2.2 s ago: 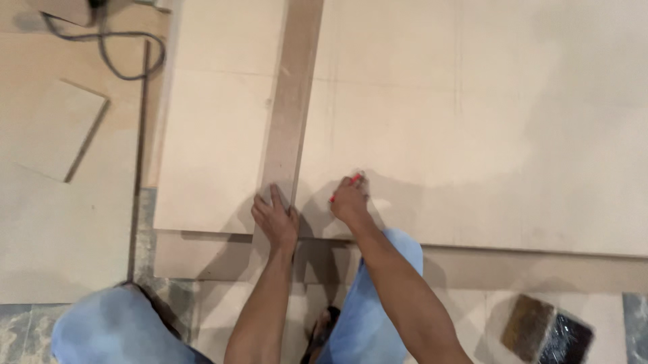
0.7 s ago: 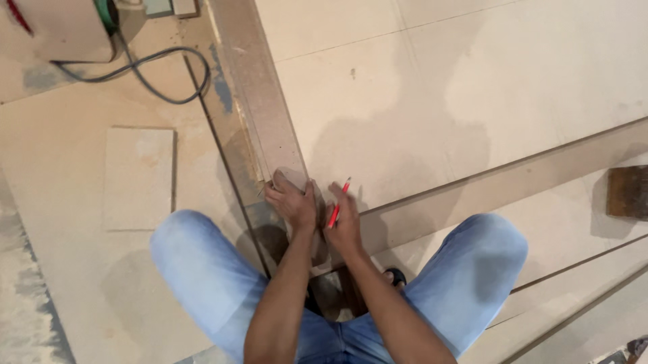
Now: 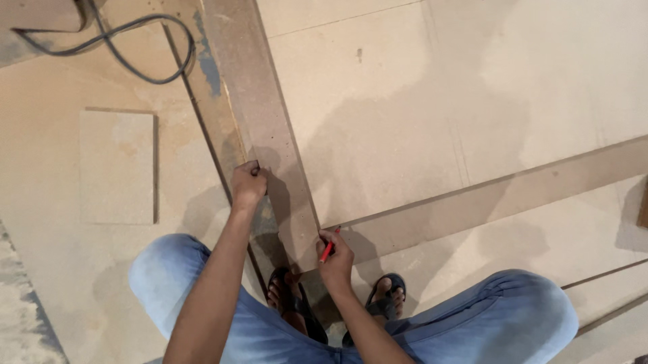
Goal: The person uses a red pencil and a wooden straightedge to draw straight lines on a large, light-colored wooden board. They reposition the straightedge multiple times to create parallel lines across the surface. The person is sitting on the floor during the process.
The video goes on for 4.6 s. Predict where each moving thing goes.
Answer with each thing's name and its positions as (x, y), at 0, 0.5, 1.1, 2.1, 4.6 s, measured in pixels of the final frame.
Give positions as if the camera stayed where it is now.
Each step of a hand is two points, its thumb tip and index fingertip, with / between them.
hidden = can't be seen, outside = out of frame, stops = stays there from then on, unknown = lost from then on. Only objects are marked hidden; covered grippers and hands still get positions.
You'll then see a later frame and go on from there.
red pencil: (329, 247) (328, 245) (329, 246) (329, 250) (353, 81)
long wooden straightedge: (258, 106) (258, 105) (259, 110) (277, 161) (264, 113)
left hand: (265, 169)/(265, 168) (263, 166)/(262, 163) (265, 167)/(260, 163) (267, 167)/(267, 167) (272, 80)/(261, 57)
right hand: (320, 240)/(323, 232) (320, 239)/(320, 230) (319, 240)/(320, 231) (317, 244)/(320, 234) (346, 74)/(360, 49)

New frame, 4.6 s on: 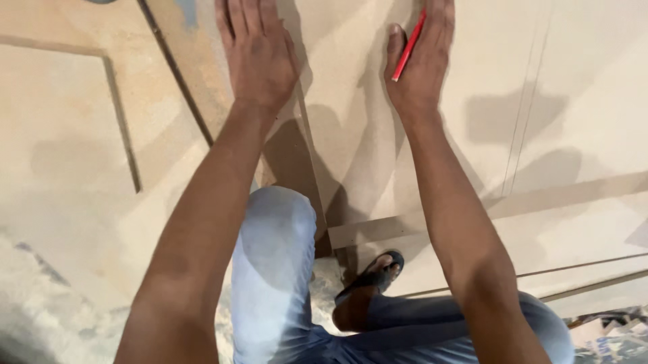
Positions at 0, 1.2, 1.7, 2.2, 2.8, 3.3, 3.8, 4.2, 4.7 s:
red pencil: (409, 45) hidden (401, 156) (402, 157) (400, 157) (402, 155) (343, 225) (322, 234) (320, 232)
long wooden straightedge: (268, 81) (285, 151) (285, 150) (286, 152) (285, 151) (285, 149) (264, 77) (255, 59) (251, 52)
left hand: (282, 25)/outside (288, 218)/(287, 211) (288, 215)/(287, 210) (290, 216)/(289, 209) (288, 215)/(284, 207) (289, 216)/(288, 209) (289, 212)/(289, 209) (288, 193)/(257, 167) (296, 60)/(248, 15)
right hand: (399, 28)/outside (405, 74)/(408, 72) (396, 147)/(408, 127) (394, 148)/(406, 129) (395, 148)/(406, 128) (395, 147)/(406, 127) (335, 215)/(341, 203) (318, 231)/(320, 213) (313, 225)/(319, 213)

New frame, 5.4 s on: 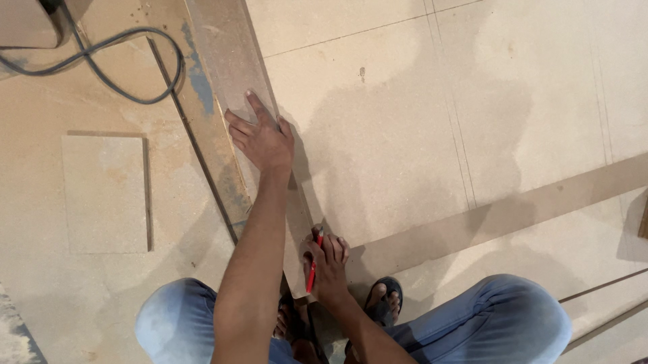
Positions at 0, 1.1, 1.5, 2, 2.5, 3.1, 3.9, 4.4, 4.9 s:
red pencil: (315, 264) (334, 270) (340, 272) (340, 275) (339, 275) (340, 275) (358, 269) (401, 121) (338, 32)
long wooden straightedge: (249, 116) (279, 192) (276, 198) (277, 199) (277, 199) (278, 198) (278, 196) (269, 161) (247, 101)
left hand: (279, 120)/(246, 93) (278, 210)/(259, 190) (287, 249)/(285, 247) (288, 249)/(285, 249) (288, 249)/(286, 247) (289, 248)/(286, 247) (285, 237)/(251, 205) (287, 158)/(265, 101) (274, 135)/(262, 106)
right hand: (306, 258)/(310, 241) (346, 275)/(340, 261) (323, 272)/(324, 261) (323, 270)/(324, 261) (322, 270)/(323, 261) (323, 270)/(324, 261) (347, 263)/(344, 258) (401, 108)/(384, 100) (330, 18)/outside

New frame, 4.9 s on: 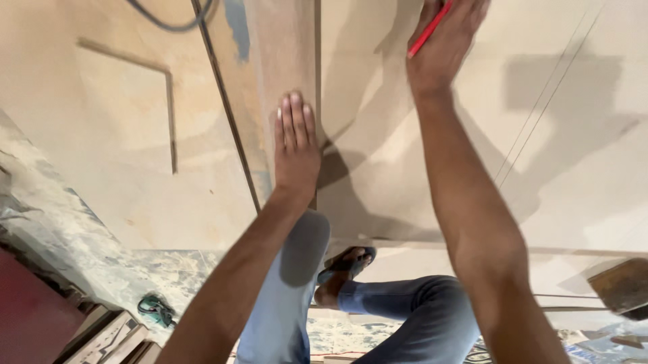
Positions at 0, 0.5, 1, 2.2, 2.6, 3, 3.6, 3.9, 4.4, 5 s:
red pencil: (430, 28) (437, 3) (434, 15) (434, 17) outside outside outside outside outside (342, 71)
long wooden straightedge: (288, 86) outside outside outside outside outside outside outside outside outside
left hand: (307, 139)/(302, 105) (335, 60)/outside outside outside outside outside outside outside outside outside
right hand: outside outside (417, 4)/outside (419, 6)/outside outside outside outside outside outside (334, 71)/(321, 36)

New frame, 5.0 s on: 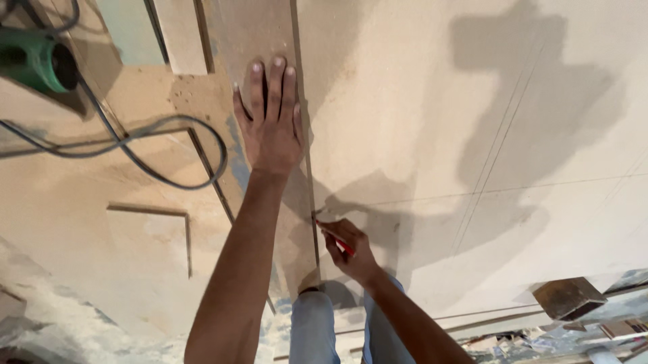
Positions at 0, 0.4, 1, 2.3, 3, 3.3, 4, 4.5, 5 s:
red pencil: (335, 239) outside outside outside (351, 230) (353, 230) (331, 219) (334, 278) (342, 345)
long wooden straightedge: (273, 121) (267, 95) (270, 96) (272, 115) (284, 176) (290, 212) (289, 238) (298, 246) (297, 254)
left hand: (295, 104)/(289, 68) (297, 110)/(289, 72) (298, 109)/(290, 72) (296, 105)/(288, 67) (291, 108)/(287, 86) (310, 253)/(310, 227) (309, 277)/(307, 241) (308, 269)/(309, 233) (310, 269)/(310, 232)
right hand: (329, 236)/(318, 219) outside outside outside (344, 227)/(335, 218) (346, 229)/(341, 222) (328, 220)/(320, 213) (333, 279)/(326, 273) (339, 344)/(334, 336)

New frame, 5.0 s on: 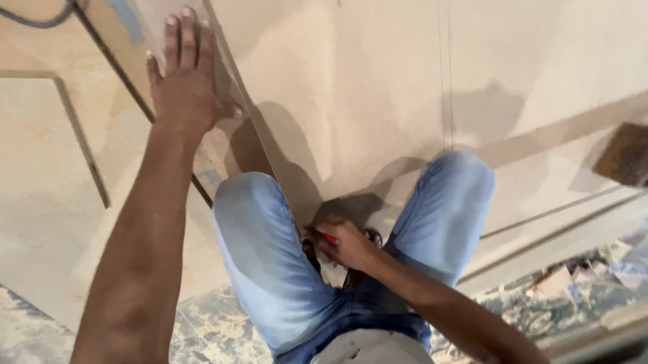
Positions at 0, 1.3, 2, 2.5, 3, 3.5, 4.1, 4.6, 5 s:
red pencil: (323, 237) outside (330, 247) (314, 202) (311, 228) (313, 229) (316, 238) (313, 220) (313, 218)
long wooden straightedge: (202, 71) (168, 15) (208, 86) (233, 116) (199, 58) (200, 61) (217, 77) (213, 78) (216, 90)
left hand: (239, 111)/(204, 15) (238, 116)/(202, 24) (242, 112)/(211, 29) (226, 93)/(181, 48) (225, 138)/(218, 130) (231, 156)/(222, 157) (240, 170)/(236, 173) (229, 155)/(229, 154) (228, 147)/(224, 146)
right hand: (317, 236)/(308, 225) outside (328, 254)/(322, 241) (307, 208)/(302, 205) (305, 231)/(306, 228) (310, 237)/(313, 233) (319, 247)/(315, 238) (306, 228)/(306, 209) (306, 224)/(304, 203)

